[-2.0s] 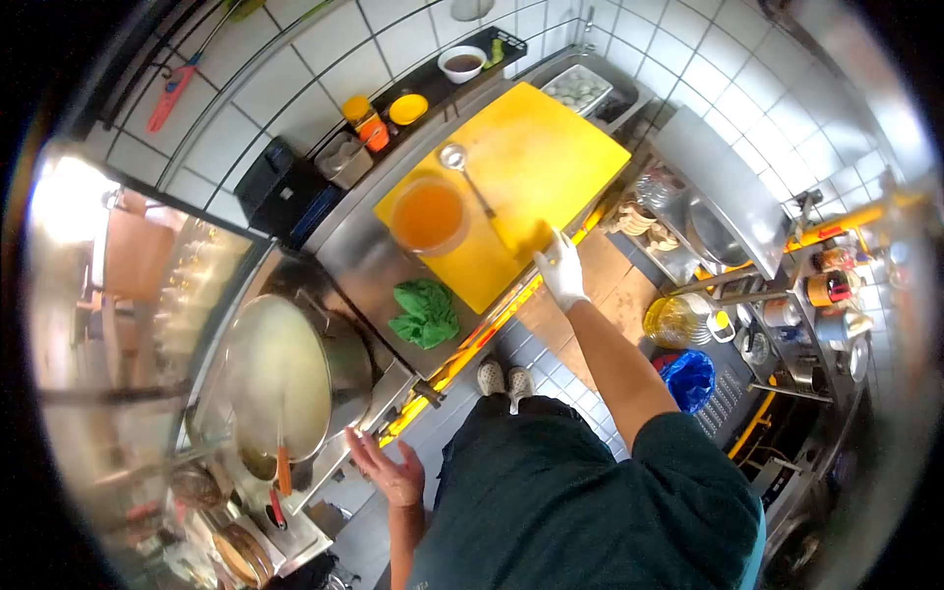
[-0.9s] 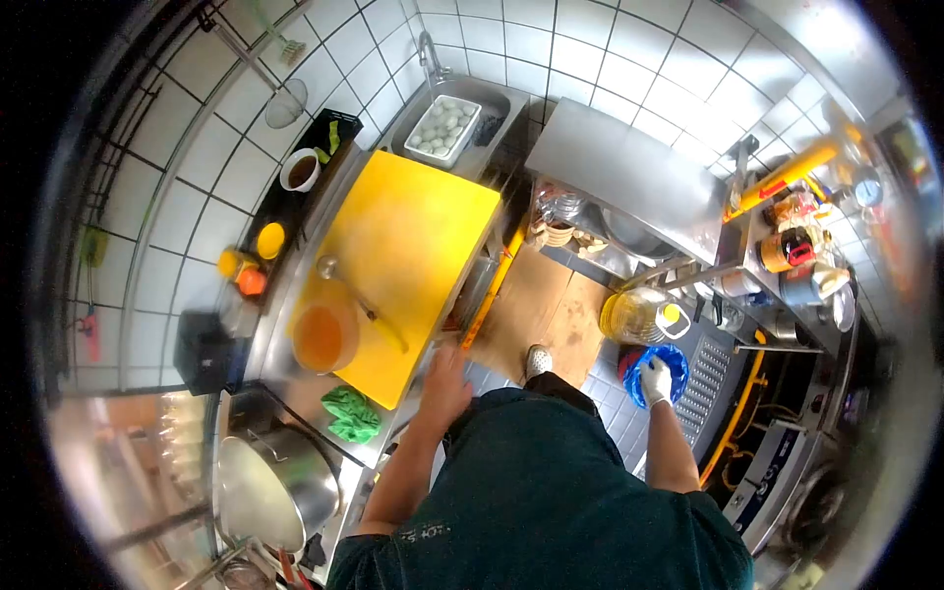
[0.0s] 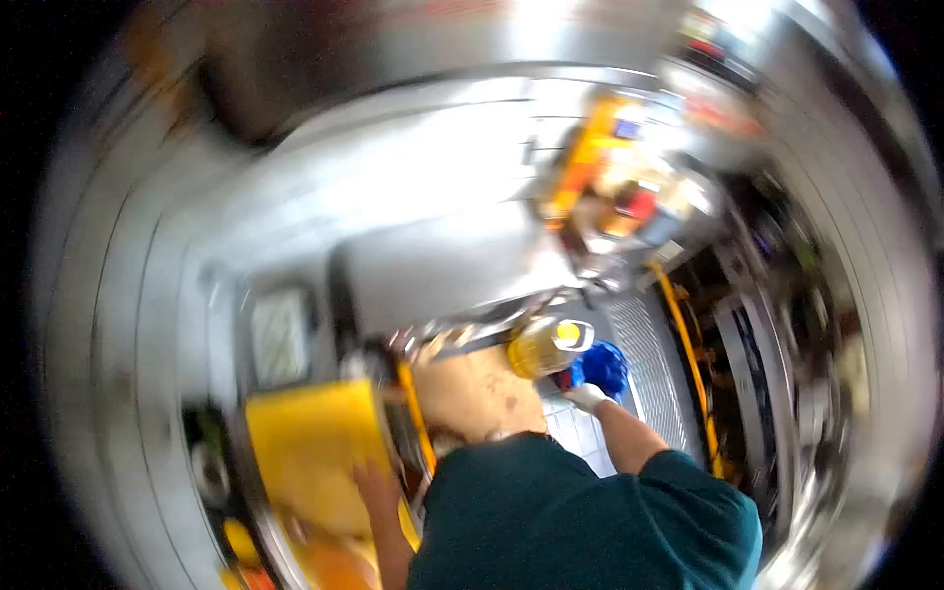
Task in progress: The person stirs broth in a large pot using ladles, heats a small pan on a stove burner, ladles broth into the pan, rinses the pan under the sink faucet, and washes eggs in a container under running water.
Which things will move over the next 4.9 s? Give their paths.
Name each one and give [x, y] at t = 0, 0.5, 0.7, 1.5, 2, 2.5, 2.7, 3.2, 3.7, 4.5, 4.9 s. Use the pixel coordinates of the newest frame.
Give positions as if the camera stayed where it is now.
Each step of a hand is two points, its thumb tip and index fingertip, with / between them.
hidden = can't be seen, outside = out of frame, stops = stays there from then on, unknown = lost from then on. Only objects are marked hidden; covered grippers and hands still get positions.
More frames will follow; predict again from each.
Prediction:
left hand: [392, 475]/[368, 462] [449, 426]/[427, 399] [466, 424]/[443, 396] [412, 476]/[379, 453] [397, 480]/[376, 464] [355, 475]/[330, 463] [341, 480]/[301, 473] stops
right hand: [568, 401]/[569, 399] [598, 449]/[599, 454] [624, 465]/[623, 475] [614, 434]/[613, 435] [558, 395]/[558, 392] [381, 359]/[376, 347] [331, 334]/[324, 318] [248, 293]/[245, 280] [238, 287]/[240, 281] [236, 285]/[239, 279] [250, 284]/[251, 271]

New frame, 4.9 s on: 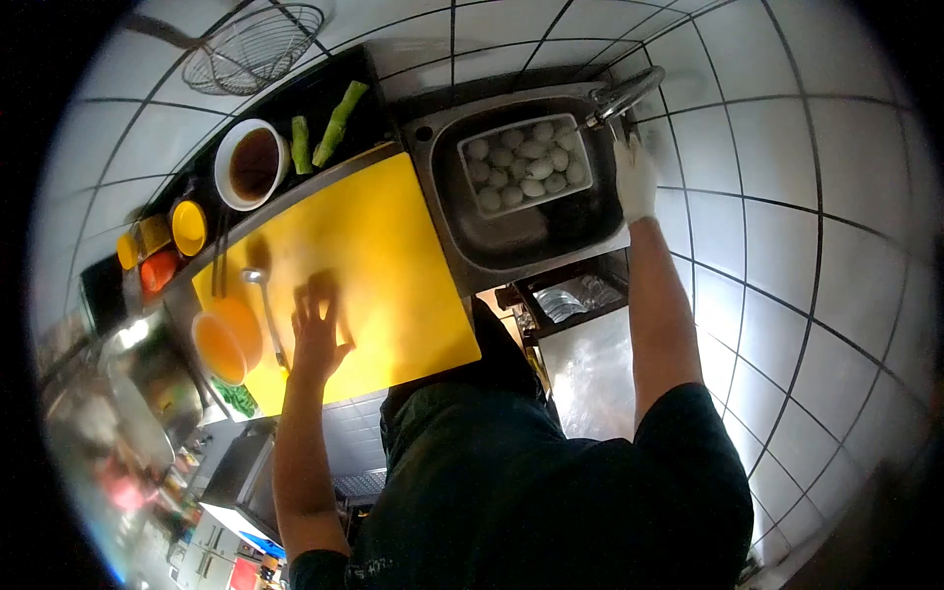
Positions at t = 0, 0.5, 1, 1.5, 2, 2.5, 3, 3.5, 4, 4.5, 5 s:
left hand: [348, 348]/[336, 288] [350, 353]/[335, 292] [357, 354]/[354, 301] [450, 507]/[469, 498] [428, 507]/[439, 495] [483, 517]/[488, 508] [506, 544]/[512, 536] [511, 547]/[513, 542] [549, 536]/[554, 530] [569, 542]/[575, 535] [562, 537]/[566, 532]
right hand: [617, 145]/[634, 135] [589, 368]/[629, 356] [449, 511]/[464, 512] [371, 525]/[364, 517] [348, 540]/[341, 532] [381, 544]/[375, 537] [413, 552]/[407, 545] [442, 567]/[439, 561] [439, 561]/[437, 555] [454, 559]/[448, 552] [466, 567]/[461, 561]

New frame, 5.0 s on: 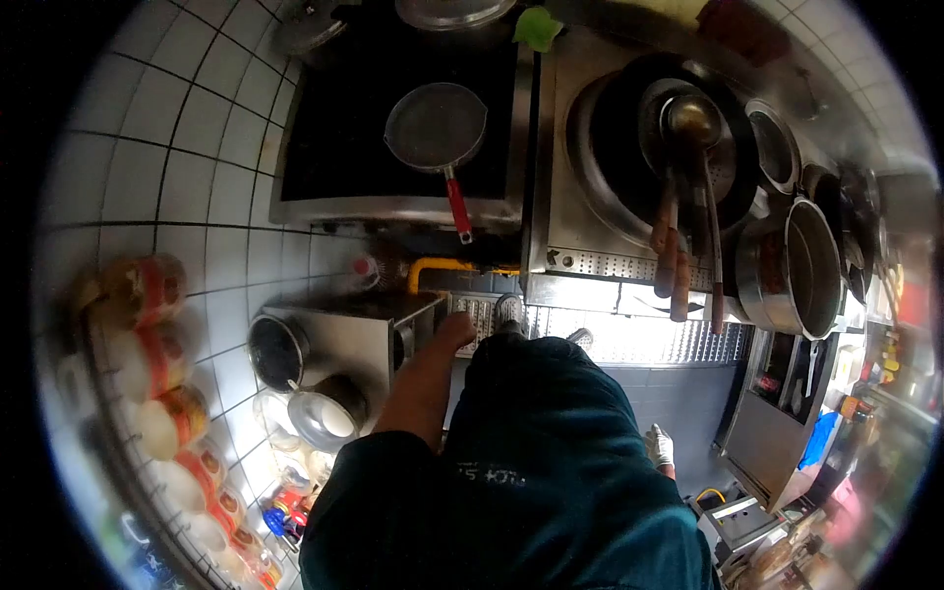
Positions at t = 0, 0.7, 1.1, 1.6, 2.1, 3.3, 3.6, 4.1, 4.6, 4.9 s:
left hand: [475, 329]/[465, 328] [500, 342]/[491, 340] [491, 351]/[479, 342] [491, 352]/[481, 346] [489, 349]/[479, 351] [487, 338]/[477, 325] [479, 331]/[468, 323] [473, 321]/[463, 313] [470, 338]/[462, 340] [474, 339]/[465, 339]

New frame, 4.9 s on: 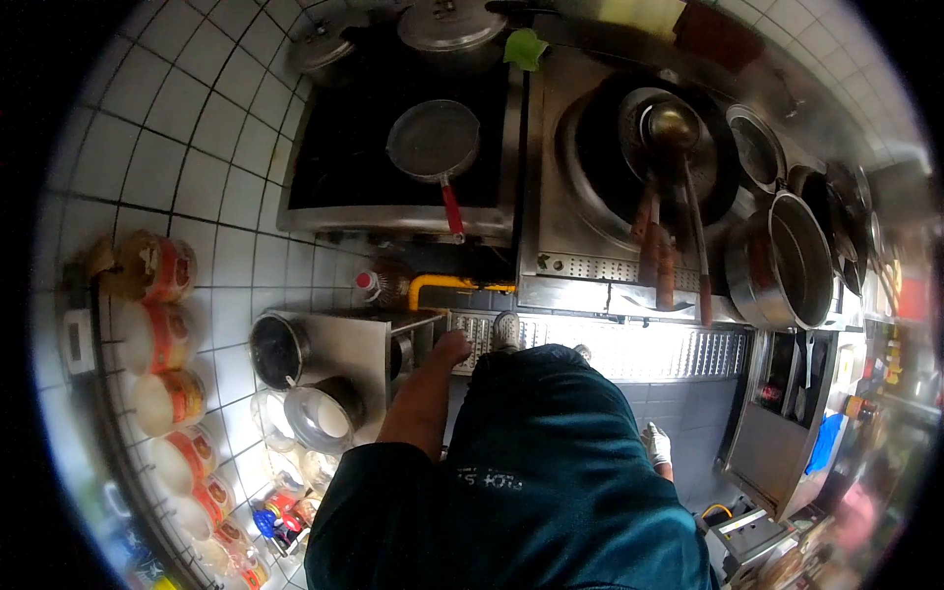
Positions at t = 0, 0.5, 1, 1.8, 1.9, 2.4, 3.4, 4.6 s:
left hand: [470, 345]/[461, 346] [480, 351]/[472, 351] [480, 358]/[474, 356] [465, 197]/[465, 208] [465, 198]/[462, 208] [474, 198]/[471, 206] [465, 208]/[462, 218] [465, 207]/[460, 214]
right hand: [650, 422]/[647, 423] [649, 433]/[646, 433] [648, 436]/[645, 436] [651, 447]/[648, 446] [647, 452]/[644, 452] [643, 454]/[639, 456] [647, 447]/[643, 447] [646, 445]/[643, 445]

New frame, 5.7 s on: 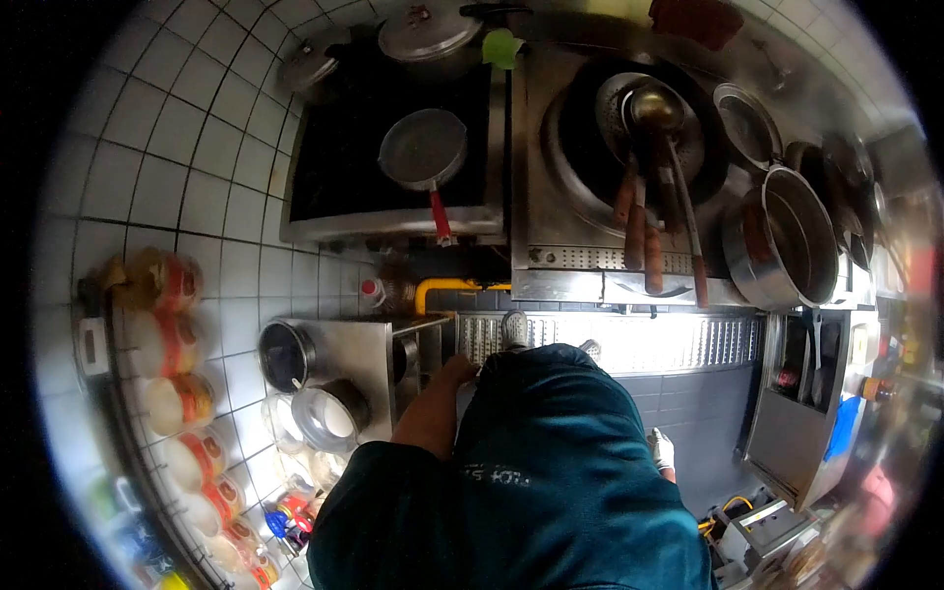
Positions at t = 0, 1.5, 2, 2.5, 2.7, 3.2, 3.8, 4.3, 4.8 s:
small metal saucepan with red handle: [423, 149] [423, 149] [423, 149] [423, 149] [423, 149] [423, 150] [416, 164] [418, 252] [492, 451]
left hand: [478, 363]/[465, 359] [419, 261]/[413, 260] [415, 239]/[416, 246] [407, 243]/[414, 247] [414, 225]/[424, 230] [451, 203]/[449, 210] [456, 220]/[452, 226] [478, 325]/[478, 335] [557, 496]/[555, 502]
right hand: [654, 427]/[651, 428] [647, 468]/[648, 469] [649, 495]/[646, 500] [642, 489]/[642, 493] [642, 468]/[641, 469] [639, 441]/[640, 442] [688, 421]/[685, 421] [693, 384]/[689, 384] [687, 358]/[689, 362]

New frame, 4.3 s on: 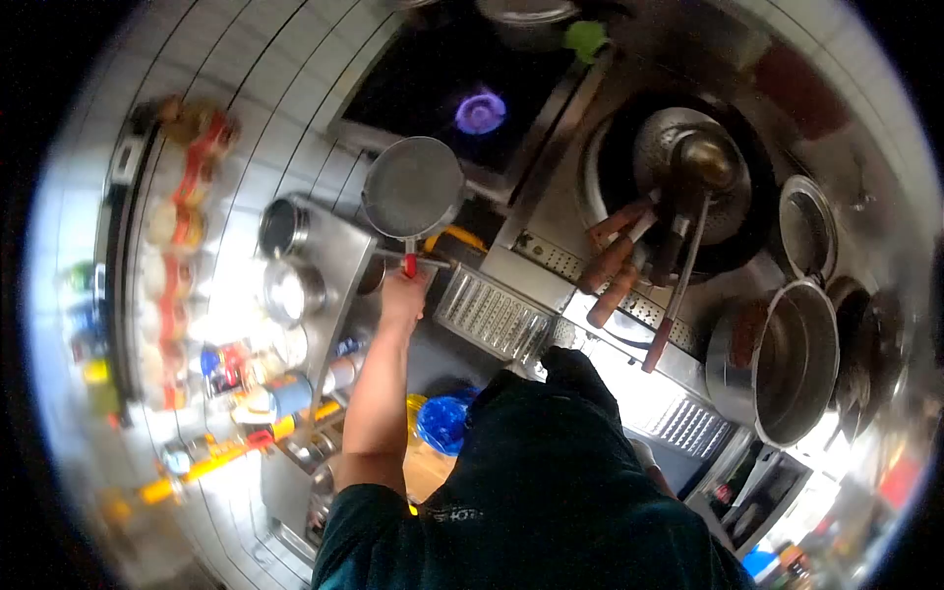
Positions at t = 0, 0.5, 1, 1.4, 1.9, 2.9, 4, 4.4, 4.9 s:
small metal saucepan with red handle: [413, 187] [401, 378] [408, 538] outside outside outside outside [325, 589] [306, 570]
left hand: [426, 272]/[422, 281] [426, 461]/[423, 466] [454, 582]/[456, 581] outside outside outside outside outside outside
right hand: [620, 443]/[617, 441] [627, 416]/[628, 421] [540, 437]/[546, 430] [455, 467]/[459, 460] [386, 506]/[389, 506] [397, 552]/[399, 549] [339, 554]/[341, 548] [313, 565]/[312, 560] [289, 555]/[286, 548]

